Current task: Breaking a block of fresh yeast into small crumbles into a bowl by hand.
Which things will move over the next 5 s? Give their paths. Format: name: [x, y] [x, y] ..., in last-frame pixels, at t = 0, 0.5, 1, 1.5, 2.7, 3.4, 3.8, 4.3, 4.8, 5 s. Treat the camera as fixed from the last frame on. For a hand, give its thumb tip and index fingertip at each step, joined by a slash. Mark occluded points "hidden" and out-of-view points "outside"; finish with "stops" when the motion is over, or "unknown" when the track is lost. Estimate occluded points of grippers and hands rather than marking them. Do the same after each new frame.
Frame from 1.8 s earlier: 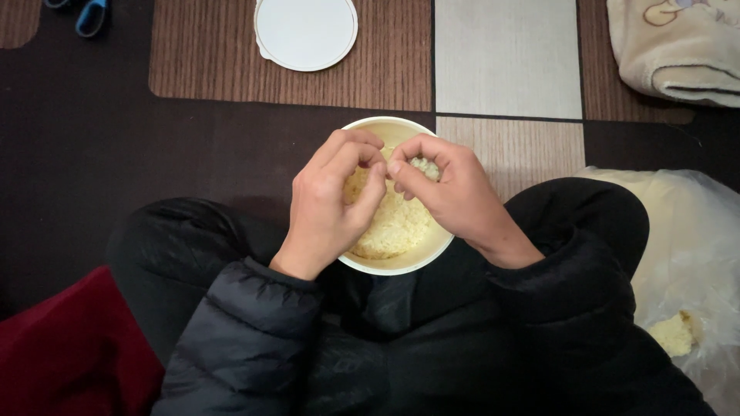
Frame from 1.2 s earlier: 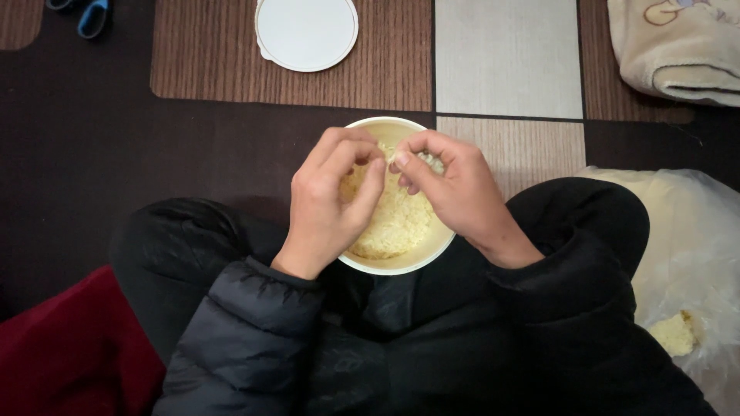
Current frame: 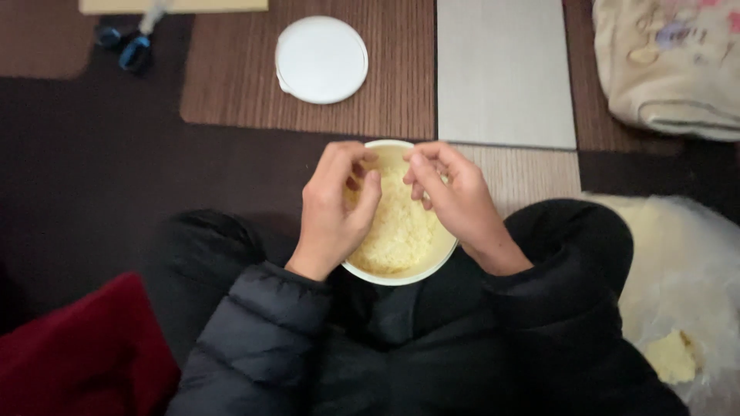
small pale yeast chunk: hidden [465, 331] [456, 338] [410, 249] [399, 164] [399, 157] [406, 155] [409, 155] [415, 156] [418, 155]
left hand: [373, 173]/[373, 161] [426, 328]/[426, 321] [420, 346]/[418, 342] [384, 268]/[378, 264] [385, 160]/[379, 162] [376, 151]/[377, 155] [363, 143]/[363, 123] [367, 144]/[371, 150] [377, 155]/[375, 164] [372, 154]/[373, 163]
right hand: [418, 158]/[408, 157] [468, 325]/[462, 309] [457, 340]/[450, 329] [416, 248]/[401, 240] [402, 159]/[392, 142] [398, 150]/[393, 139] [408, 146]/[402, 133] [406, 148]/[395, 135] [392, 154]/[387, 158] [399, 152]/[393, 156]

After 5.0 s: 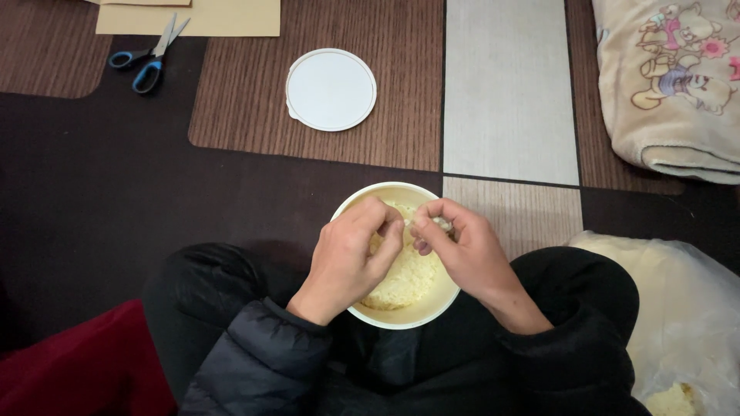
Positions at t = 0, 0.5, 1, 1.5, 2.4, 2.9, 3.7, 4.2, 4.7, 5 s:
small pale yeast chunk: [437, 226] [438, 225] [436, 226] [420, 230] [446, 222] [443, 225] [422, 235] [443, 229] [440, 227] [449, 223]
left hand: [396, 226]/[396, 234] [396, 223]/[399, 226] [393, 228]/[394, 228] [397, 224]/[396, 212] [392, 218]/[393, 220] [394, 225]/[392, 226] [398, 226]/[397, 227] [403, 228]/[400, 230] [402, 225]/[396, 229] [391, 219]/[392, 222]
right hand: [418, 222]/[412, 224] [417, 220]/[410, 222] [415, 220]/[408, 225] [427, 226]/[411, 192] [424, 213]/[417, 213] [418, 215]/[414, 219] [415, 218]/[405, 229] [413, 218]/[408, 221] [411, 222]/[407, 219] [419, 214]/[418, 214]

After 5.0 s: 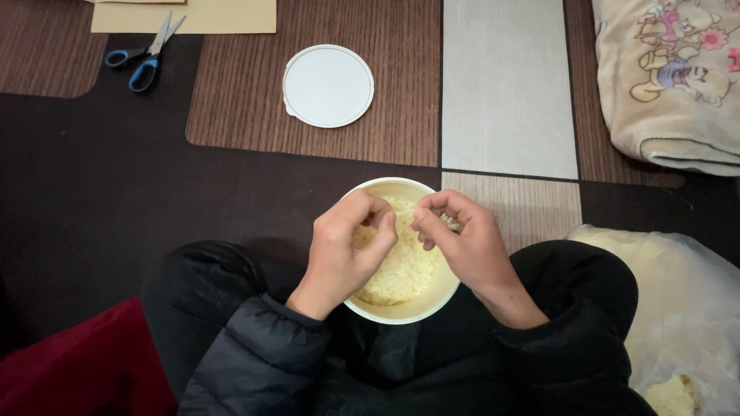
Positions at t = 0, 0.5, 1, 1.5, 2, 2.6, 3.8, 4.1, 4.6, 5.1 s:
small pale yeast chunk: [449, 221] [449, 220] [424, 230] [420, 218] [428, 214] [433, 212] [434, 220] [435, 221] [458, 210] [434, 220]
left hand: [390, 217]/[391, 220] [393, 216]/[388, 220] [411, 237]/[410, 223] [391, 217]/[389, 222] [400, 219]/[394, 211] [386, 209]/[388, 212] [393, 215]/[397, 212] [397, 219]/[396, 222] [379, 206]/[380, 214] [383, 205]/[383, 198]
right hand: [419, 212]/[418, 212] [417, 209]/[416, 216] [440, 193]/[412, 184] [421, 218]/[412, 193] [425, 212]/[417, 192] [431, 207]/[423, 191] [411, 220]/[404, 216] [410, 221]/[406, 217] [434, 202]/[431, 204] [441, 195]/[425, 193]

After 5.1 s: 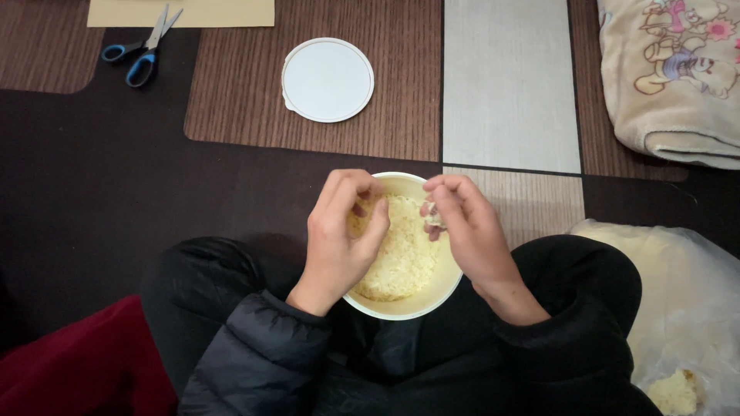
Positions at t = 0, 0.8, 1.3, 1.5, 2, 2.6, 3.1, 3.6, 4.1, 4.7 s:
left hand: [382, 200]/[382, 193] [393, 209]/[396, 207] [403, 221]/[404, 217] [395, 216]/[398, 216] [397, 215]/[395, 216] [395, 214]/[394, 219] [397, 216]/[395, 218] [398, 222]/[391, 224] [398, 221]/[395, 223] [391, 219]/[387, 224]
right hand: [441, 189]/[425, 188] [420, 218]/[412, 183] [413, 215]/[411, 187] [419, 212]/[415, 191] [404, 219]/[402, 215] [414, 209]/[409, 214] [405, 223]/[406, 215] [404, 225]/[403, 223] [408, 221]/[406, 222] [411, 222]/[410, 224]

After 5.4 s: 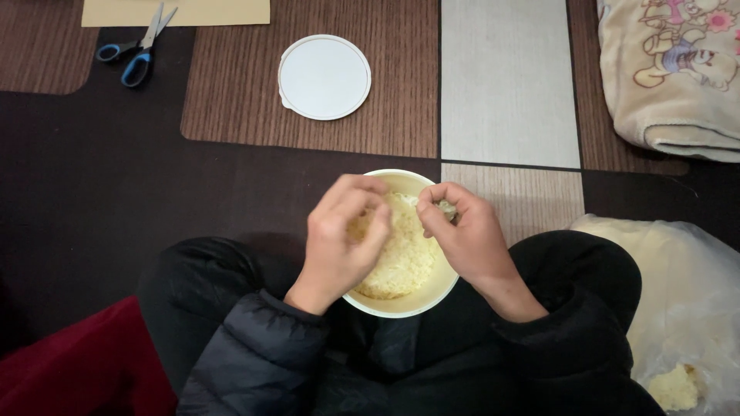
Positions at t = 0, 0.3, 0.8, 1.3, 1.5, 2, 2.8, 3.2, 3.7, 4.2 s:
small pale yeast chunk: [446, 209] [438, 213] [436, 216] [437, 217] [446, 214] [453, 214] [417, 215] [418, 213] [415, 214] [412, 214]
left hand: [386, 206]/[385, 216] [388, 209]/[395, 206] [402, 219]/[402, 213] [394, 216]/[393, 219] [388, 207]/[388, 212] [374, 194]/[377, 211] [404, 223]/[407, 204] [393, 207]/[393, 209] [402, 216]/[399, 216] [391, 200]/[391, 205]
right hand: [421, 205]/[418, 207] [416, 213]/[412, 214] [407, 216]/[410, 216] [412, 218]/[412, 220] [421, 212]/[420, 213] [423, 202]/[420, 214] [436, 198]/[421, 172] [423, 209]/[413, 180] [418, 219]/[410, 171] [408, 215]/[403, 186]

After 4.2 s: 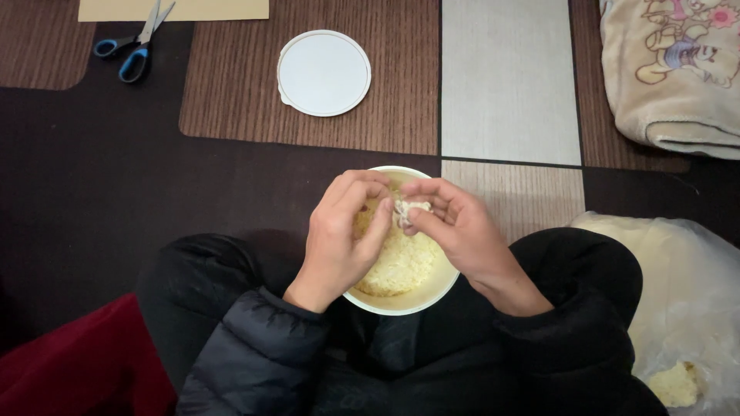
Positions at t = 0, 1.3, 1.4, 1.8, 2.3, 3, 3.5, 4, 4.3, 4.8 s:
small pale yeast chunk: [410, 211] [424, 206] [426, 210] [436, 207] [436, 210] [435, 212] [435, 210] [443, 208] [431, 207] [411, 212]
left hand: [389, 198]/[389, 203] [390, 200]/[393, 200] [391, 201]/[394, 202] [379, 192]/[384, 198] [388, 201]/[389, 205] [380, 191]/[381, 201] [399, 210]/[394, 209] [370, 191]/[373, 202] [383, 198]/[380, 196] [395, 210]/[401, 206]
right hand: [407, 213]/[402, 184] [411, 202]/[402, 198] [409, 209]/[401, 205] [415, 200]/[410, 205] [416, 204]/[412, 209] [408, 213]/[408, 208] [405, 205]/[404, 203] [408, 209]/[416, 196] [438, 182]/[417, 178] [409, 214]/[398, 183]

